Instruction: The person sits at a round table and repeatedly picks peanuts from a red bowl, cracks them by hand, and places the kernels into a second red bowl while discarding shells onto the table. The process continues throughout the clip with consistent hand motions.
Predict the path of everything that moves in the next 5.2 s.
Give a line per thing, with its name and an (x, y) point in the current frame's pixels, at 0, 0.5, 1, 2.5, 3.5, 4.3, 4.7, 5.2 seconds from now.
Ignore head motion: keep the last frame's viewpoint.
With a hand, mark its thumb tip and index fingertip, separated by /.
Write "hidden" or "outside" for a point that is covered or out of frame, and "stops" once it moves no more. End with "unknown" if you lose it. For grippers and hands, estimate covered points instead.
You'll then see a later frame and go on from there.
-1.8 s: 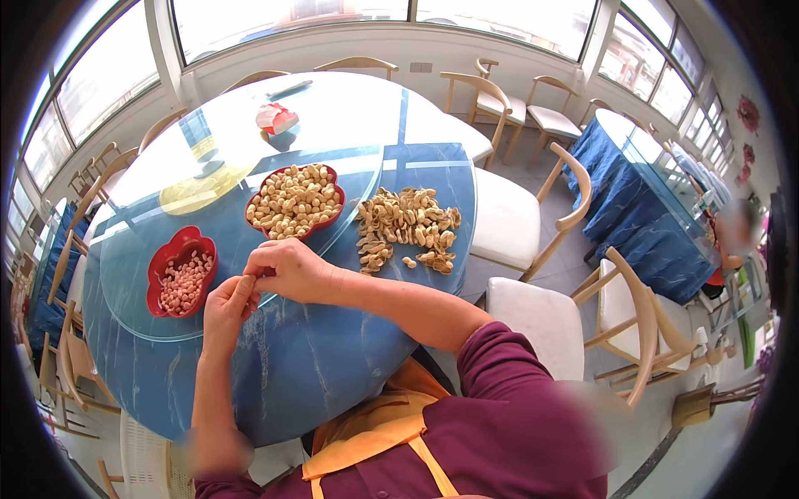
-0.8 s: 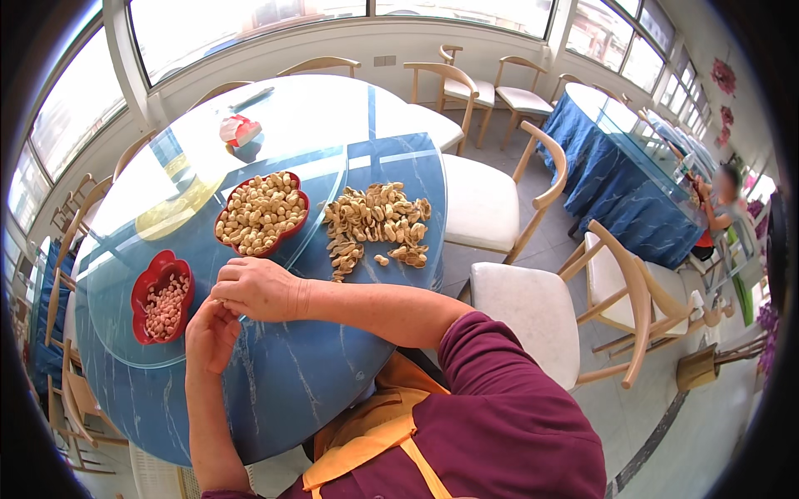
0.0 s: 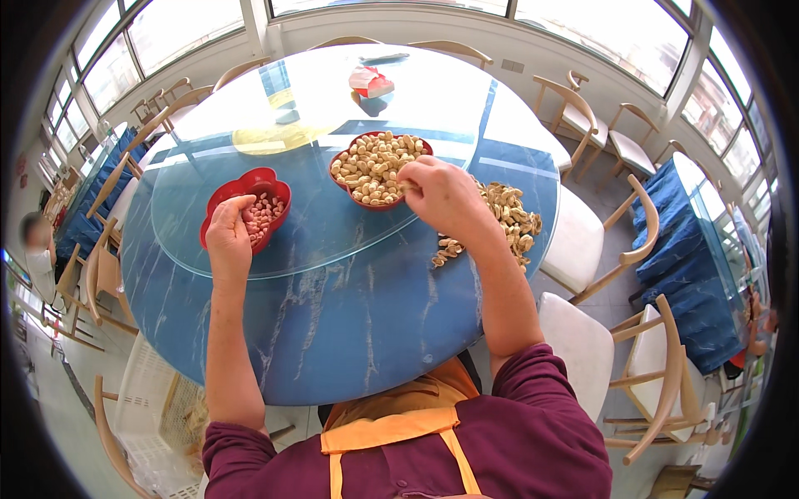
peanut in shell: hidden hidden (407, 142) (330, 222) (330, 223) (330, 223) (328, 231) (351, 232)
left hand: (239, 209)/(251, 199) (244, 213)/(249, 204) (259, 210)/(262, 203) (313, 225)/(329, 223) (317, 226)/(330, 217) (312, 220)/(332, 219) (311, 227)/(329, 227) (326, 244)/(342, 236)
right hand: (411, 183)/(404, 179) (440, 153)/(441, 149) (410, 139)/(407, 139) (332, 226)/(325, 212) (332, 233)/(331, 219) (331, 229)/(326, 216) (332, 234)/(321, 224) (353, 236)/(349, 234)

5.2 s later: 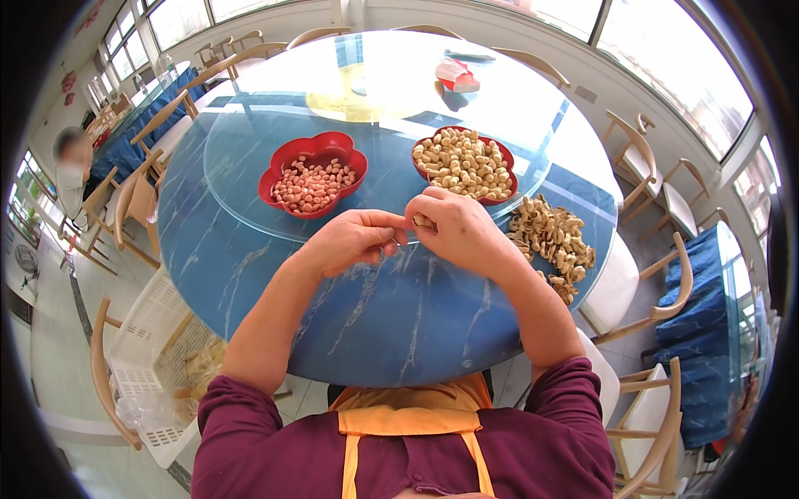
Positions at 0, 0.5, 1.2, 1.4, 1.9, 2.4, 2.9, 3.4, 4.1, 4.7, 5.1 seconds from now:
peanut in shell: (422, 221) (492, 181) hidden hidden hidden hidden hidden hidden hidden hidden hidden
peanut in shell: hidden hidden (475, 158) (421, 197) (405, 219) (406, 218) (407, 213) (408, 208) (401, 217) (540, 167) hidden
left hand: (392, 226)/(410, 222) (300, 174)/(310, 157) (371, 194)/(373, 183) (394, 197)/(413, 213) (396, 199)/(405, 231) (394, 198)/(403, 226) (401, 210)/(413, 210) (394, 204)/(411, 210) (392, 215)/(404, 222) (295, 166)/(309, 156) (303, 177)/(317, 163)
right hand: (423, 225)/(420, 222) (496, 181)/(496, 182) (472, 160)/(479, 155) (422, 207)/(420, 178) (406, 229)/(402, 209) (406, 230)/(409, 214) (405, 225)/(402, 213) (411, 215)/(406, 202) (406, 223)/(398, 210) (540, 168)/(540, 163) (518, 168)/(517, 161)

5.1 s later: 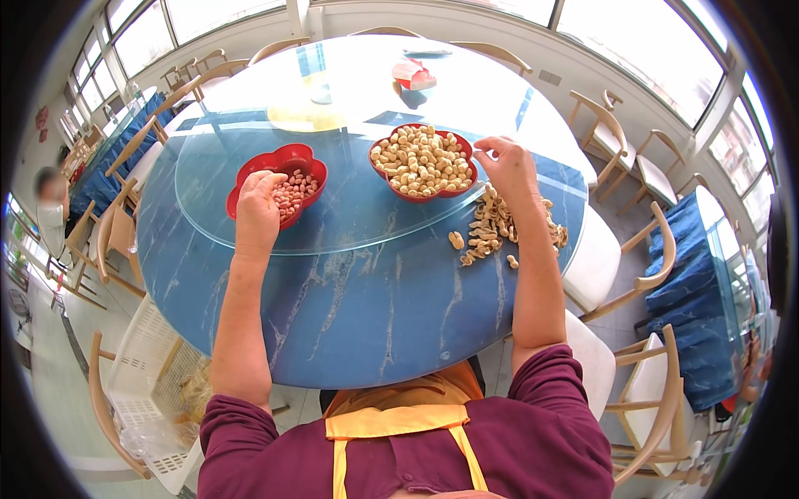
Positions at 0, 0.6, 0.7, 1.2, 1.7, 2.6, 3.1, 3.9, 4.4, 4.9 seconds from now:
peanut in shell: hidden (411, 170) (395, 191) (367, 208) (368, 216) (367, 210) (367, 207) (365, 220) (497, 150) hidden
left hand: (268, 192)/(280, 176) (328, 196)/(327, 182) (354, 210)/(351, 193) (366, 221)/(369, 219) (365, 214)/(374, 235) (354, 209)/(373, 228) (349, 209)/(369, 210) (362, 223)/(378, 220) (279, 187)/(291, 172) (279, 187)/(285, 177)
right hand: (478, 157)/(477, 151) (413, 171)/(412, 169) (394, 180)/(397, 185) (368, 214)/(365, 206) (371, 224)/(371, 215) (369, 215)/(367, 205) (370, 211)/(367, 199) (375, 215)/(370, 211) (499, 155)/(496, 148) (472, 142)/(463, 133)

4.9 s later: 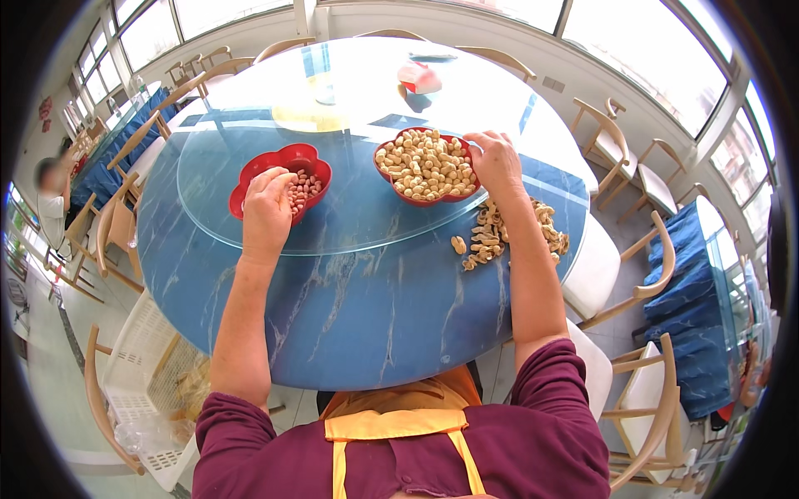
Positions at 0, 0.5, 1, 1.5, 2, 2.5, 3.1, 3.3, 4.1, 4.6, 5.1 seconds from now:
peanut in shell: hidden (451, 142) (374, 201) (375, 210) (377, 208) (375, 217) (372, 222) (371, 219) (376, 223) (452, 210) hidden
left hand: (282, 186)/(289, 176) (304, 186)/(307, 177) (362, 201)/(379, 217) (361, 210)/(378, 229) (366, 208)/(379, 226) (368, 216)/(377, 215) (364, 213)/(376, 225) (359, 211)/(375, 219) (369, 221)/(381, 228) (277, 183)/(292, 175) (335, 209)/(345, 199)
right hand: (476, 147)/(467, 138) (455, 144)/(448, 140) (376, 208)/(370, 199) (375, 221)/(373, 203) (376, 217)/(377, 199) (372, 222)/(375, 212) (373, 225)/(370, 212) (373, 223)/(368, 210) (381, 228)/(372, 213) (453, 213)/(450, 207) (435, 166)/(419, 162)

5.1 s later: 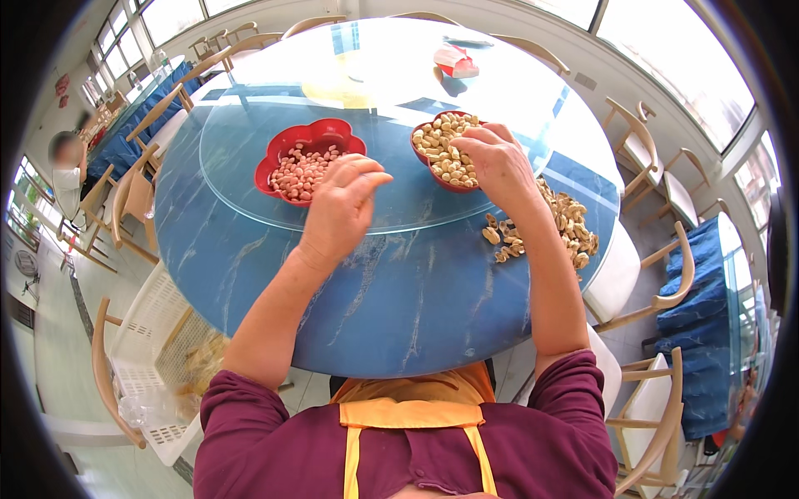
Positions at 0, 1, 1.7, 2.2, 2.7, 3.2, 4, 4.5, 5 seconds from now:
peanut in shell: (454, 150) (407, 180) (410, 197) (403, 193) (399, 193) (399, 186) (412, 165) (532, 169) hidden
left hand: (369, 187)/(381, 178) (394, 187)/(408, 198) (398, 187)/(407, 214) (400, 187)/(411, 215) (396, 188)/(411, 213) (389, 187)/(404, 203) (375, 190)/(394, 181) (313, 165)/(326, 157) (347, 169)/(354, 164)
right hand: (475, 153)/(458, 146) (407, 186)/(401, 174) (405, 206)/(409, 199) (405, 201)/(404, 192) (404, 199)/(402, 189) (406, 185)/(399, 178) (437, 170)/(427, 161) (535, 168)/(536, 166) (490, 155)/(488, 150)

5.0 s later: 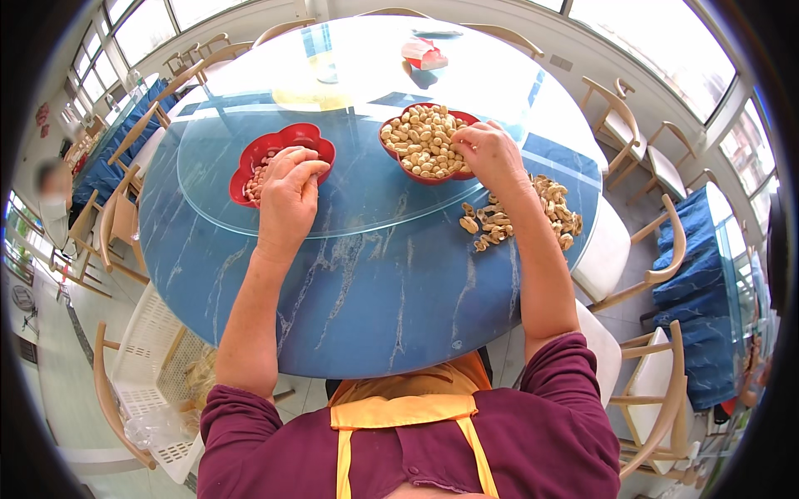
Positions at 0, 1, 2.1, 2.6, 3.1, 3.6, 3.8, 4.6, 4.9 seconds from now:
peanut in shell: (457, 146) (378, 195) (374, 196) (368, 187) (367, 187) (370, 197) (392, 194) hidden hidden
left hand: (316, 172)/(322, 167) (371, 197)/(372, 195) (370, 206)/(368, 194) (363, 187)/(375, 198) (358, 185)/(376, 195) (364, 192)/(380, 203) (369, 206)/(387, 202) (367, 257)/(400, 255) (378, 262)/(407, 261)
right hand: (461, 143)/(458, 139) (384, 194)/(380, 186) (377, 200)/(376, 194) (379, 192)/(377, 189) (383, 198)/(376, 193) (383, 206)/(376, 200) (405, 194)/(398, 186) (500, 152)/(507, 150) (477, 146)/(481, 143)

